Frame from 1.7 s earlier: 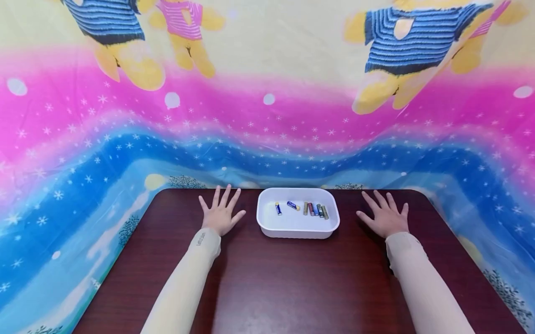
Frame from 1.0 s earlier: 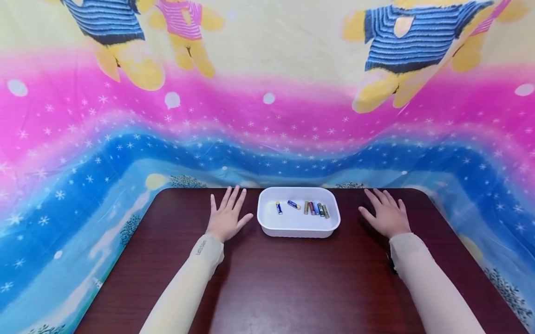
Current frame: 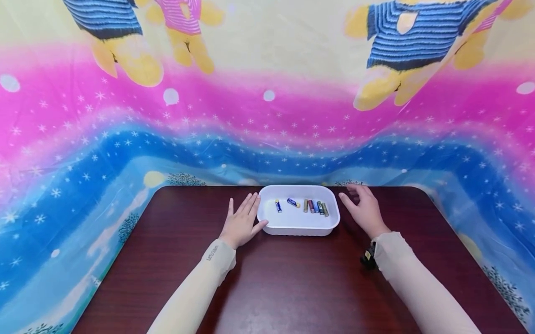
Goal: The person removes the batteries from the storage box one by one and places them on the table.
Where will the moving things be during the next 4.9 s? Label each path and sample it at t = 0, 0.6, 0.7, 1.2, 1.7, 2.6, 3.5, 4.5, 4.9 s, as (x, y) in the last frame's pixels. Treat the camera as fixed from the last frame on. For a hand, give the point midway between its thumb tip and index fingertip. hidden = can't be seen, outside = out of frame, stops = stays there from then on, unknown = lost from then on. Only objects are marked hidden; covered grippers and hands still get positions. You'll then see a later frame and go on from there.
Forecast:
right hand: (346, 190) (327, 190) (324, 191) (309, 194) (294, 198) (284, 201) (282, 205) stops

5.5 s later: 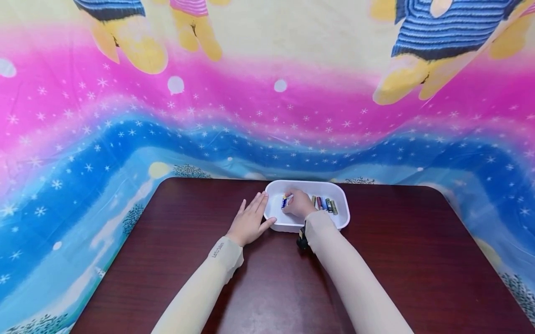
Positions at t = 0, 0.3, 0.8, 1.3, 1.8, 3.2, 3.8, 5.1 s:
blue and yellow battery: (285, 201) (284, 201) (285, 200) (286, 198) (290, 196) (295, 205) (291, 215) (272, 240)
right hand: (287, 204) (287, 204) (288, 203) (287, 201) (291, 199) (297, 208) (294, 217) (274, 242)

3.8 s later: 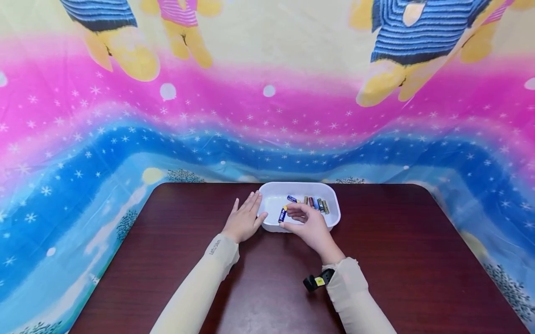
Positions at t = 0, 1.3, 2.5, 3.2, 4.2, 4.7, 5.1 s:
blue and yellow battery: (283, 214) (264, 239) (260, 248) stops
right hand: (286, 216) (267, 241) (262, 251) stops

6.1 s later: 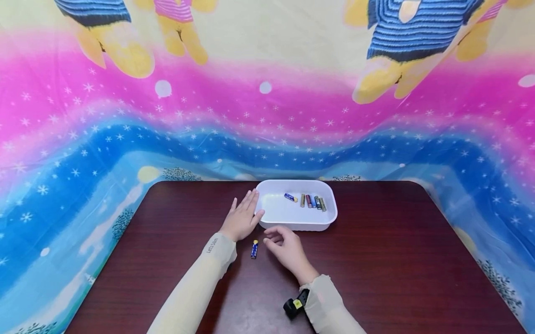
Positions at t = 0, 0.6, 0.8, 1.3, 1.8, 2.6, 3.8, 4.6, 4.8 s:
blue and yellow battery: (291, 198) (291, 198) (291, 198) (291, 198) (291, 198) (291, 198) (288, 196) (269, 204) (269, 204)
right hand: (267, 237) (277, 225) (280, 220) (287, 209) (292, 199) (291, 193) (297, 197) (293, 200) (290, 204)

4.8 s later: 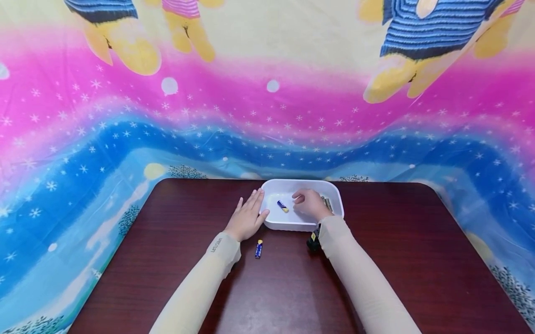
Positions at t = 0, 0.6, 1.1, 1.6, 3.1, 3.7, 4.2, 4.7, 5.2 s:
blue and yellow battery: (283, 207) (283, 207) (283, 207) (283, 207) (273, 211) (274, 207) (278, 205) (287, 205) (293, 205)
right hand: (296, 204) (283, 211) (280, 212) (276, 212) (274, 215) (273, 212) (276, 208) (279, 205) (282, 203)

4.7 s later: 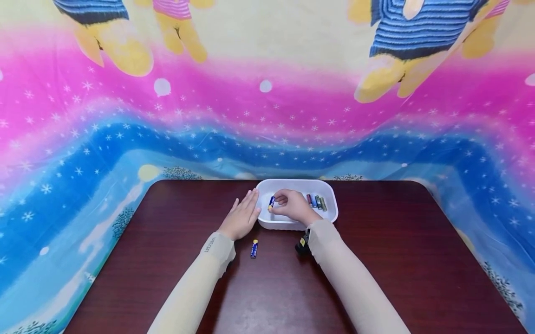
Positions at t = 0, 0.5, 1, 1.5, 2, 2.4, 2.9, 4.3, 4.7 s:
blue and yellow battery: (272, 203) (274, 201) (278, 204) (279, 210) (277, 219) (273, 228) (267, 237) (264, 247) (264, 248)
right hand: (274, 205) (276, 202) (281, 205) (282, 212) (280, 222) (275, 231) (271, 239) (266, 250) (266, 251)

